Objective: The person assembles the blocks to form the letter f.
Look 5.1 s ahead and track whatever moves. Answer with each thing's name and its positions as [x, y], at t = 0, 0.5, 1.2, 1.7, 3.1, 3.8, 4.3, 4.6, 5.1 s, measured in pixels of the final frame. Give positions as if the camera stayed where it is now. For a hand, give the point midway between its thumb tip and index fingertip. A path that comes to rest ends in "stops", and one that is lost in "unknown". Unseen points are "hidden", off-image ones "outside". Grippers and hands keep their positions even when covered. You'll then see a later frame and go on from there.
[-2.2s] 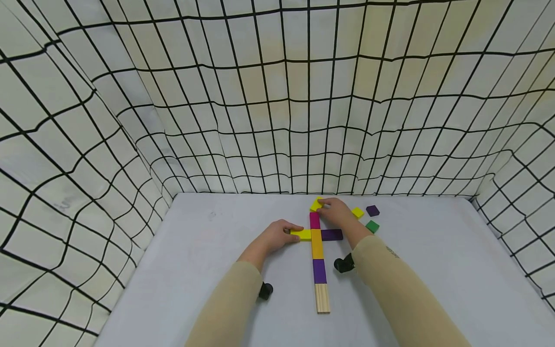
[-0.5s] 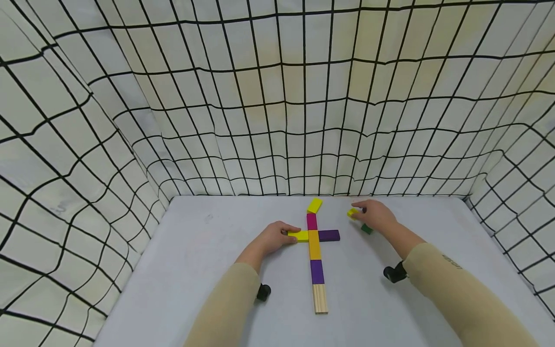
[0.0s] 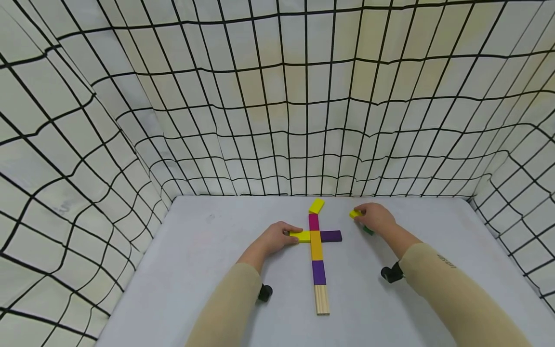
small yellow square block: [355, 214] [353, 211] [337, 206] [336, 205] [330, 200] stops
right hand: [344, 214] [343, 211] [328, 206] [329, 203] [322, 198] [322, 198] [322, 198] [324, 197] [342, 198]

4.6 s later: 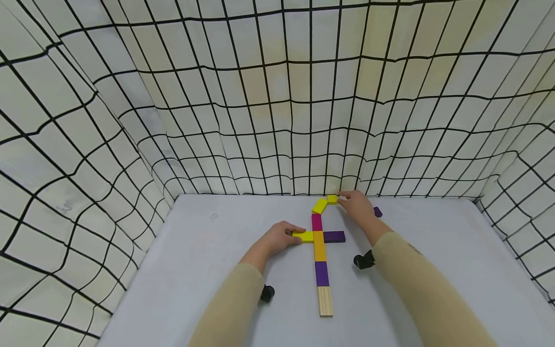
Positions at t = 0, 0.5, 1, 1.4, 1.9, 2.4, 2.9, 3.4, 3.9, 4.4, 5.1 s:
small purple square block: [378, 212] [378, 212] [378, 212] [374, 210] [374, 210] [365, 208] [352, 206] [345, 202] stops
right hand: [328, 197] [345, 198] [361, 203] [362, 207] [362, 210] [355, 209] [342, 204] [335, 202] stops

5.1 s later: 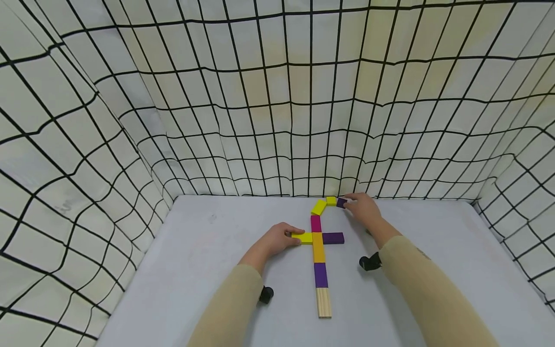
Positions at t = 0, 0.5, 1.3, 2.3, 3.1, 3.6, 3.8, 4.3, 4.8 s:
small green square block: [373, 231] [373, 231] [373, 231] [374, 229] [369, 223] [362, 217] [359, 214] [353, 211] [353, 209]
right hand: [334, 201] [343, 201] [362, 224] [361, 228] [356, 222] [350, 216] [347, 214] [342, 210] [342, 208]

